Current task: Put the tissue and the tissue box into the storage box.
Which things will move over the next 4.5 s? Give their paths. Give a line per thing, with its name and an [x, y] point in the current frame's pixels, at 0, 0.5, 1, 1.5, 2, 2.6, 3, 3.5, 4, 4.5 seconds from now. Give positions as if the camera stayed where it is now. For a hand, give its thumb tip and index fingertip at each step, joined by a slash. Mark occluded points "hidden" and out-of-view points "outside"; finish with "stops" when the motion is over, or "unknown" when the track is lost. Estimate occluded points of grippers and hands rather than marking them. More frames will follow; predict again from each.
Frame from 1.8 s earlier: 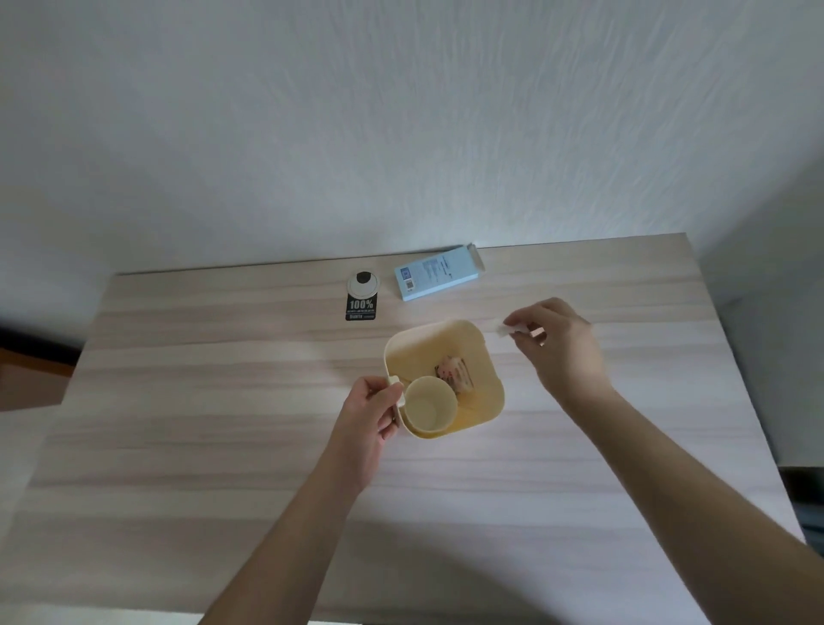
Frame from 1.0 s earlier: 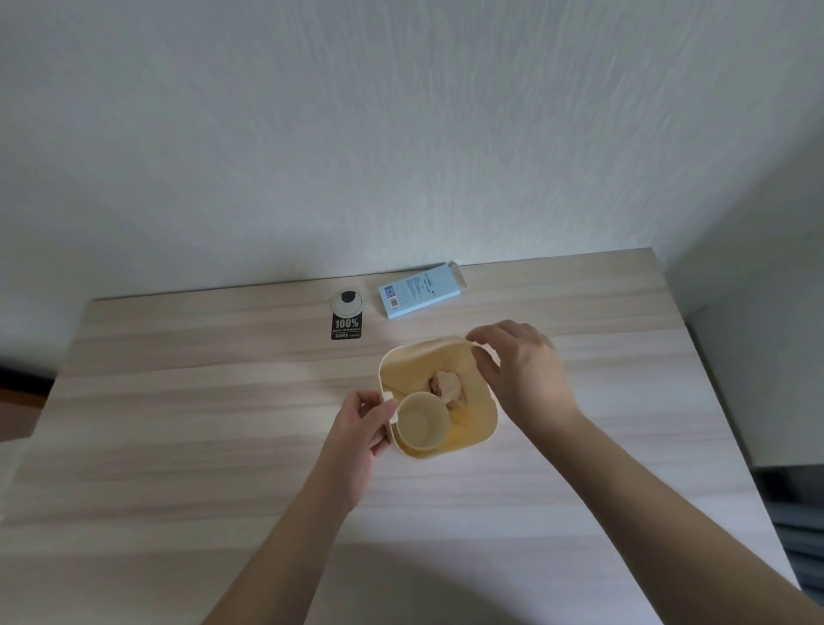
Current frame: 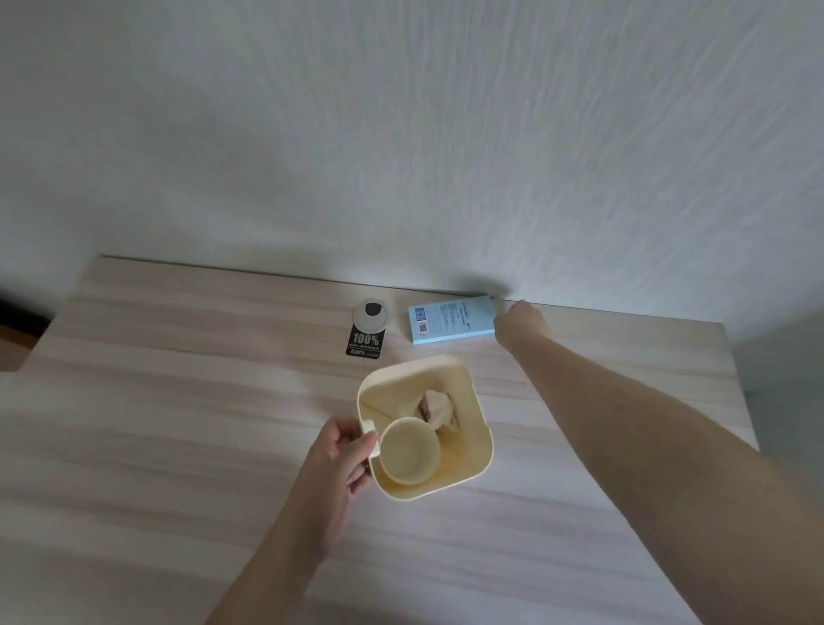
cream plastic storage box: [425, 427] [415, 451] [430, 476] [380, 510] [345, 547] [359, 546] [344, 565] [330, 568] [308, 619] outside
light blue tissue box: [455, 318] [462, 318] [519, 380] [492, 483] [369, 560] [379, 546] [352, 541] [287, 584] [274, 587] [247, 610]
left hand: [374, 440]/[372, 436] [361, 464]/[360, 459] [377, 486]/[375, 475] [322, 505]/[315, 505] [293, 526]/[284, 522] [301, 545]/[292, 538] [301, 568]/[296, 552] [271, 579]/[270, 561] outside/[253, 591] outside/[201, 606]
right hand: [509, 324]/[510, 322] [517, 316]/[511, 322] [606, 374]/[587, 373] [620, 513]/[591, 525] [483, 602]/[454, 586] [422, 606]/[424, 558] [351, 591]/[360, 549] outside/[332, 594] outside/[272, 615] outside

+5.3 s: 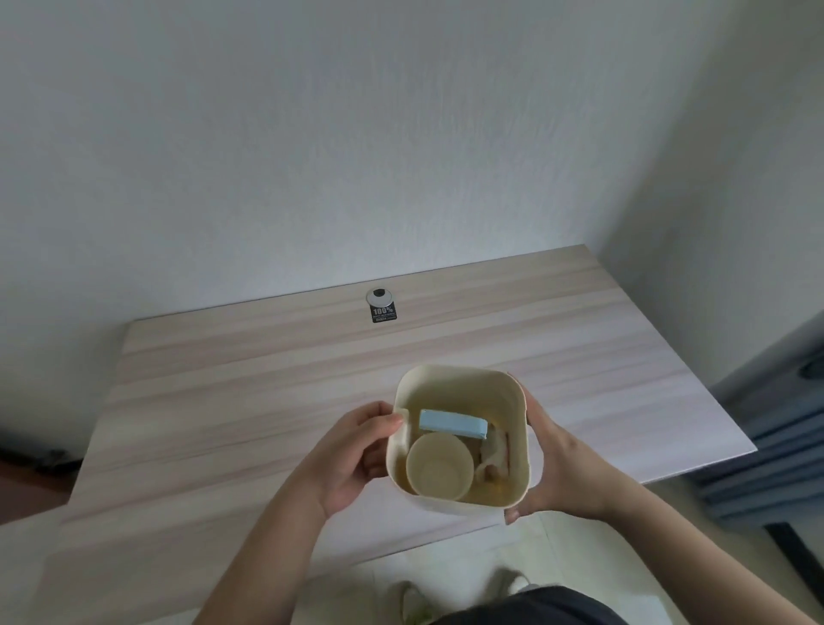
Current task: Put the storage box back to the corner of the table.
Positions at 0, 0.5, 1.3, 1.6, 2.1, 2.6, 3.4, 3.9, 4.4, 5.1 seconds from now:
cream plastic storage box: [458, 439] [549, 490] outside outside outside outside outside outside outside outside
light blue tissue box: [453, 427] [537, 457] outside outside outside outside outside outside outside outside
crumpled white tissue: [493, 451] [553, 485] outside outside hidden hidden hidden hidden hidden outside
left hand: [404, 426]/[400, 430] [474, 482]/[485, 469] outside outside unknown
right hand: [494, 516]/[501, 375] [606, 570]/[585, 414] outside outside unknown

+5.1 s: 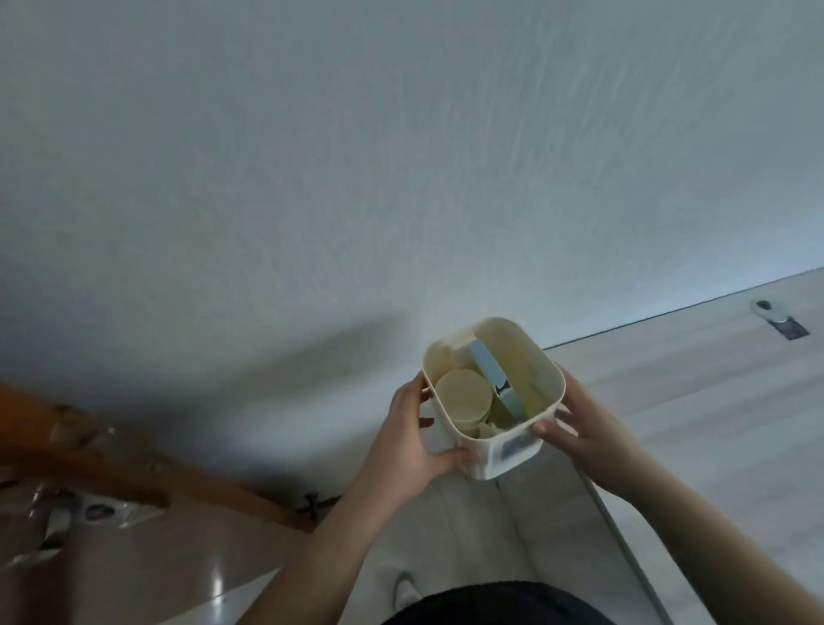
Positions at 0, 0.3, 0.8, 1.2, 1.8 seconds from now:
cream plastic storage box: [493, 397] [565, 383] [616, 354] [620, 354] [613, 360]
light blue tissue box: [496, 379] [569, 369] [621, 350] [622, 349] [618, 355]
crumpled white tissue: [488, 429] [549, 411] [614, 382] [621, 379] [614, 387]
left hand: [485, 453]/[438, 366] [542, 428]/[514, 342] [603, 395]/[582, 326] [603, 384]/[581, 325] [565, 342]/[560, 345]
right hand: [526, 421]/[526, 361] [593, 413]/[609, 365] [655, 392]/[655, 343] [664, 385]/[655, 341] [670, 395]/[649, 400]

